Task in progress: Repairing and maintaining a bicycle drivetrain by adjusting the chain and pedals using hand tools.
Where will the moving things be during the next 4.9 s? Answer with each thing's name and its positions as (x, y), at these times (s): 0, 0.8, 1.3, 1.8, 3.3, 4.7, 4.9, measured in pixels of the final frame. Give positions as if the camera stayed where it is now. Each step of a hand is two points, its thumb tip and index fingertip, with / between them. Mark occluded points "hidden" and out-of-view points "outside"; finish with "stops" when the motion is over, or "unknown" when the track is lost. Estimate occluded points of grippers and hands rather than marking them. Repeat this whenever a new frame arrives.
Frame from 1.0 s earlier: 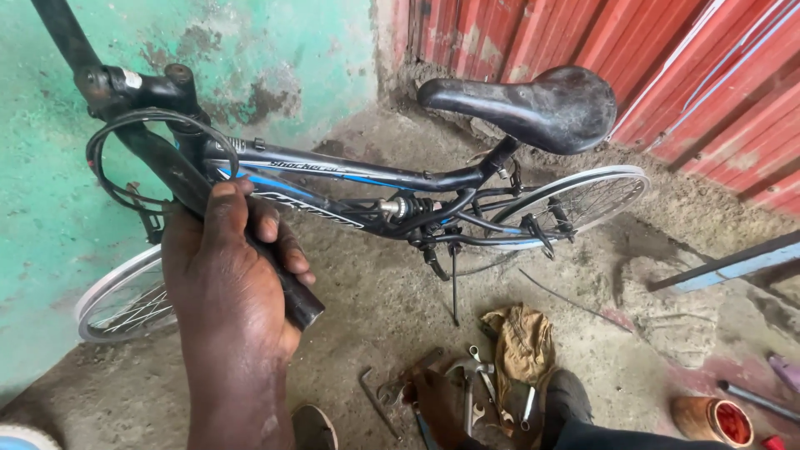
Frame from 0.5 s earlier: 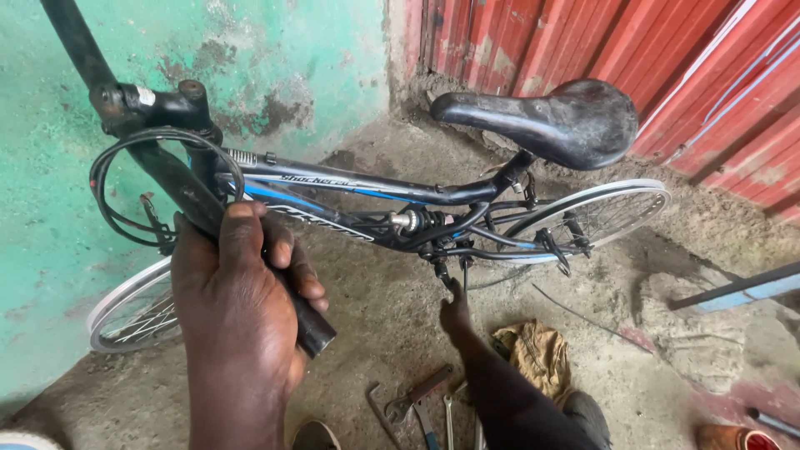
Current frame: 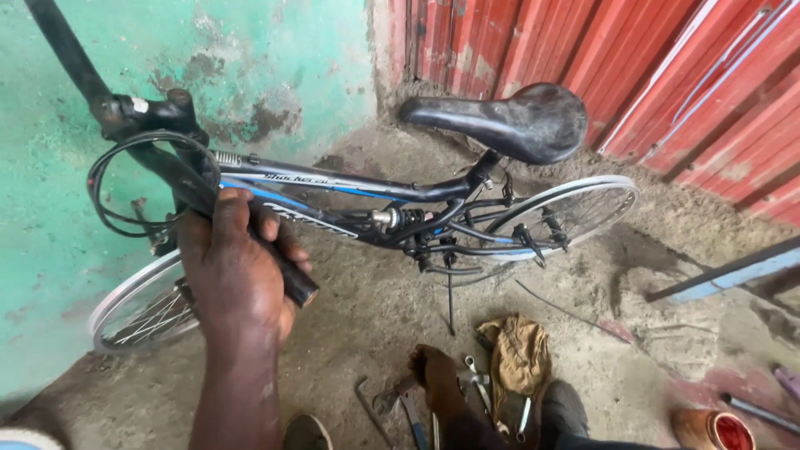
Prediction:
black bicycle crank arm: (452, 270) (462, 272) (430, 280) (427, 274) (403, 280) (459, 266) (435, 261)
black and blue bicycle: (375, 212) (398, 214) (398, 210) stops
left hand: (214, 200)/(235, 203) (374, 208)/(335, 198) (384, 190)/(338, 198) (388, 192)/(336, 182) (378, 185)/(337, 187) stops
right hand: (427, 351)/(418, 350) (504, 264)/(488, 264) (457, 306)/(441, 320) (428, 278)/(423, 281) (439, 275)/(411, 276) (471, 274)/(474, 272) (441, 274)/(427, 260)

